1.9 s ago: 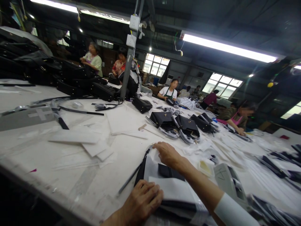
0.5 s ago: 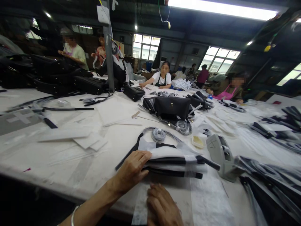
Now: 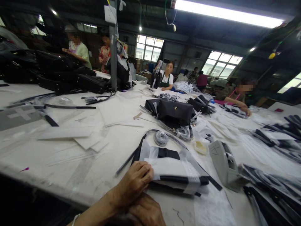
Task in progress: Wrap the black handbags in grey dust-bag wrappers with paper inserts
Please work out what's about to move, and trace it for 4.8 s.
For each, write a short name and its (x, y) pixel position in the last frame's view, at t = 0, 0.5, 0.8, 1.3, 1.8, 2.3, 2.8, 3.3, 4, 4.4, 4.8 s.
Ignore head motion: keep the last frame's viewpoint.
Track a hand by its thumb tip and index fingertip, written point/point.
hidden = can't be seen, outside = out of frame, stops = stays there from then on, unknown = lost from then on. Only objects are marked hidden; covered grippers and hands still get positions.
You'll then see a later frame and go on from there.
translucent wrapping strip: (147, 191) (150, 175) (152, 167) (135, 212) (143, 200) (143, 185) (148, 173) (149, 172) (148, 165) (148, 164) (150, 161)
left hand: (147, 176)/(156, 172) (148, 178)/(154, 176) (148, 176)/(155, 175) (149, 180)/(154, 180) (147, 179)/(153, 178) (143, 185)/(152, 177) (151, 180)/(152, 174) (145, 175)/(150, 174) (145, 167)/(147, 173) (149, 177)/(155, 175) (151, 179)/(156, 171)

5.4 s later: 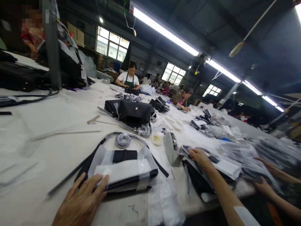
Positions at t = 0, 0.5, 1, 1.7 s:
translucent wrapping strip: (105, 172) (104, 172) (104, 175) (95, 177)
right hand: (188, 149)/(189, 153) (181, 146)/(182, 151) (177, 166)/(180, 172) (104, 179)/(102, 179)

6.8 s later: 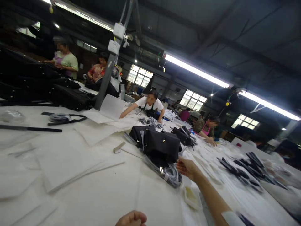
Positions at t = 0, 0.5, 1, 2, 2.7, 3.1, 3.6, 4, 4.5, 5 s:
black handbag with gold clasp: (161, 147) (163, 148) (164, 139) hidden outside outside outside outside outside outside
right hand: (176, 155)/(178, 160) (168, 142)/(167, 141) (174, 125)/(172, 122) unknown

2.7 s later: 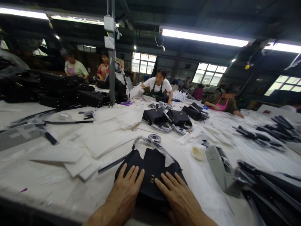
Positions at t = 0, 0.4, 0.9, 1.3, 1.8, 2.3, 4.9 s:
black handbag with gold clasp: (151, 177) (151, 179) (148, 175) (148, 176) (154, 176) (156, 179) (155, 185)
left hand: (130, 195)/(144, 172) (133, 196)/(151, 185) (146, 197)/(157, 191) (146, 214)/(157, 191) (141, 178)/(143, 166) (138, 189)/(144, 168) (150, 188)/(157, 180)
right hand: (167, 204)/(155, 178) (165, 199)/(157, 182) (153, 181)/(150, 186) (148, 179)/(142, 172) (146, 183)/(144, 169) (155, 175)/(155, 177) unknown

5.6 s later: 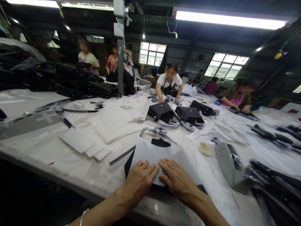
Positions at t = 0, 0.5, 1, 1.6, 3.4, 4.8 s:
black handbag with gold clasp: (161, 171) (161, 170) (161, 169) (157, 165) (162, 168) (161, 168)
right hand: (161, 176)/(158, 162) (158, 180)/(157, 165) (157, 180)/(157, 165) (158, 180)/(153, 165) (166, 156)/(164, 158) (165, 150)/(169, 152)

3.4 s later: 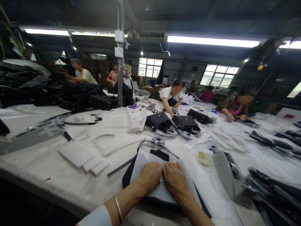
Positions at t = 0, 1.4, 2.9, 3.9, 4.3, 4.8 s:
grey dust-bag wrapper sheet: (161, 178) (159, 181) (158, 185) (159, 186) (158, 184) (157, 179)
right hand: (164, 167)/(163, 169) (163, 161)/(168, 163) (158, 175)/(157, 174) (162, 177)/(160, 177) (159, 185)/(156, 182) (157, 183)/(157, 185)

